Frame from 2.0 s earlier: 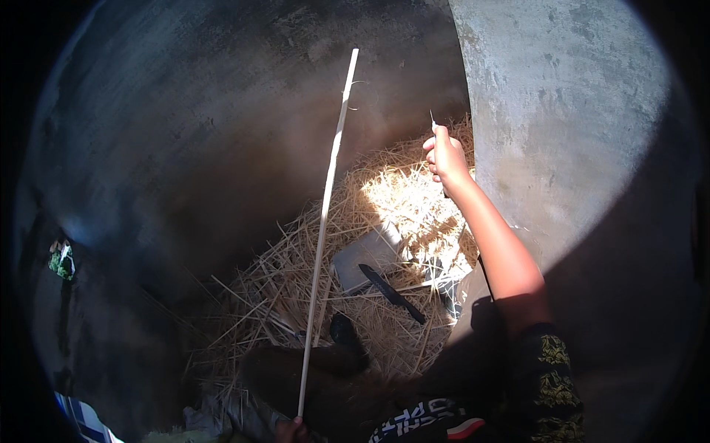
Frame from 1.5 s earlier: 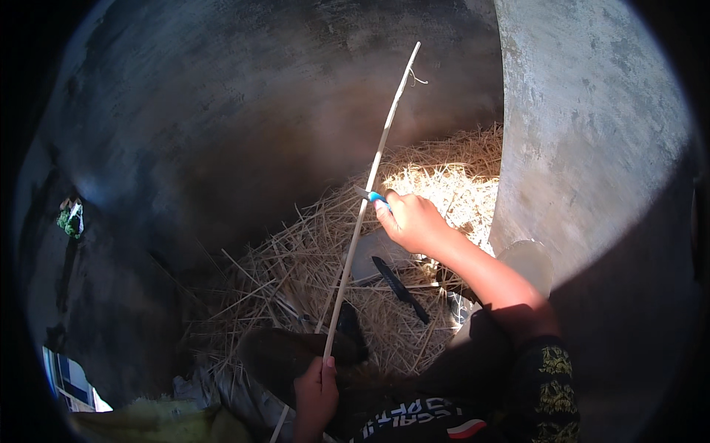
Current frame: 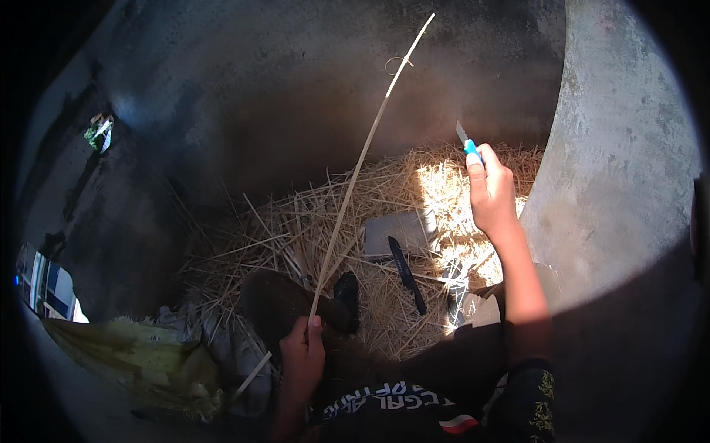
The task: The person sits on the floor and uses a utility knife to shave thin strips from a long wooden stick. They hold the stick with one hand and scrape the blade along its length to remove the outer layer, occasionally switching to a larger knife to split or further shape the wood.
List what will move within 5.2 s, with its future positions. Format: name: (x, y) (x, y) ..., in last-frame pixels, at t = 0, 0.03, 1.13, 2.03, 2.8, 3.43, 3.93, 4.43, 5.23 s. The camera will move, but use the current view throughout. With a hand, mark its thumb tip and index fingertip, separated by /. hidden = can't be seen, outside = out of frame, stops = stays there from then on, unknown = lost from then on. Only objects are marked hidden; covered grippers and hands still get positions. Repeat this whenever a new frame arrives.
long thin wooden stick: (348, 195) (351, 191) (359, 184) (380, 215) (405, 229) (371, 249) (388, 253) (402, 254) (425, 223)
blue utility knife: (474, 157) (458, 173) (371, 243) (412, 165) (472, 132) (497, 145) (519, 150) (500, 153) (492, 151)
left hand: (316, 321)/(319, 333) (316, 317)/(319, 328) (341, 288)/(353, 310) (343, 334)/(349, 352) (333, 351)/(334, 372) (338, 331)/(338, 347) (362, 315)/(371, 322) (364, 318)/(375, 322) (357, 331)/(370, 348)
right hand: (469, 160)/(473, 174) (450, 173)/(459, 185) (377, 236)/(381, 232) (416, 177)/(417, 174) (467, 142)/(470, 147) (480, 122)/(488, 136) (509, 123)/(513, 137) (486, 129)/(493, 143) (468, 131)/(468, 142)

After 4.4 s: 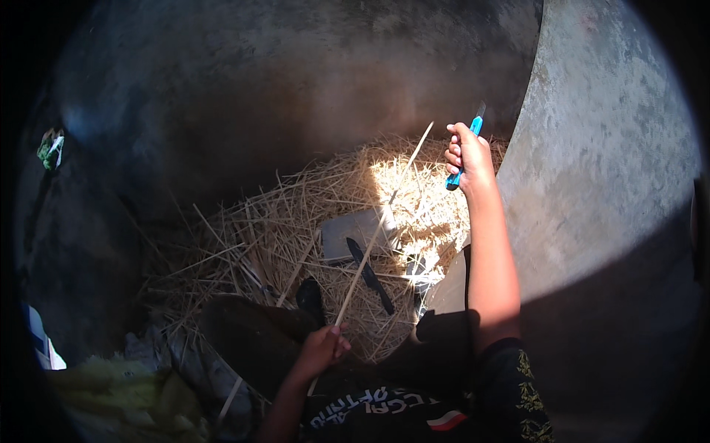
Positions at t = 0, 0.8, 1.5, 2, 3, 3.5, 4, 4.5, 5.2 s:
long thin wooden stick: (366, 257) (393, 227) (368, 230) (340, 227) (311, 204) (289, 230) (330, 251) (323, 245) (320, 246)
blue utility knife: (466, 148) (459, 147) (436, 149) (398, 155) (345, 180) (315, 197) (387, 177) (397, 198) (347, 226)
left hand: (336, 328)/(347, 329) (332, 344)/(348, 359) (323, 355)/(332, 367) (333, 234)/(350, 243) (306, 207)/(316, 222) (290, 231)/(297, 245) (328, 251)/(334, 266) (319, 244)/(331, 261) (319, 251)/(329, 263)
right hand: (451, 124)/(458, 139) (434, 128)/(434, 139) (406, 135)/(404, 144) (370, 148)/(366, 156) (334, 182)/(337, 179) (318, 197)/(321, 200) (379, 180)/(385, 179) (391, 203)/(396, 203) (345, 225)/(351, 224)

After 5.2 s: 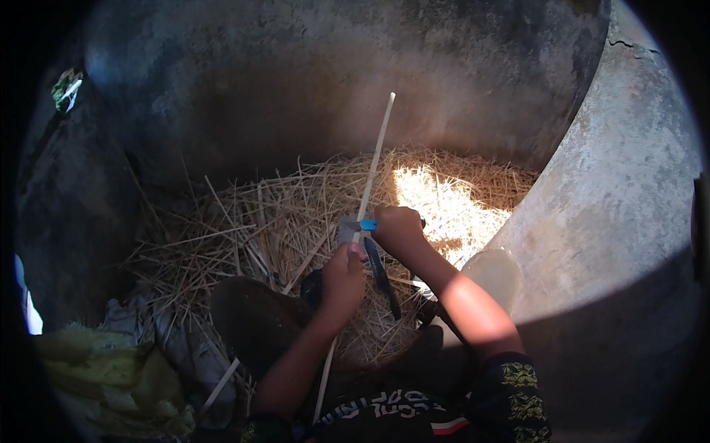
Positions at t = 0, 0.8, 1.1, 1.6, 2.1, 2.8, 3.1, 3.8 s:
long thin wooden stick: (355, 240) (358, 238) (356, 238) (349, 240) (355, 240) (368, 246) (362, 243) (369, 247)
blue utility knife: (379, 225) (380, 217) (379, 217) (374, 202) (393, 193) (416, 188) (423, 183) (432, 182)
left hand: (354, 244)/(361, 259) (353, 245)/(362, 261) (355, 250)/(359, 262) (352, 248)/(354, 261) (354, 247)/(362, 260) (368, 252)/(372, 261) stops
right hand: (378, 223)/(383, 223) (377, 213)/(382, 211) (376, 209)/(382, 207) (375, 194)/(380, 193) (376, 199)/(387, 205) (392, 178)/(394, 182) (404, 169)/(400, 175) (411, 163)/(409, 172)

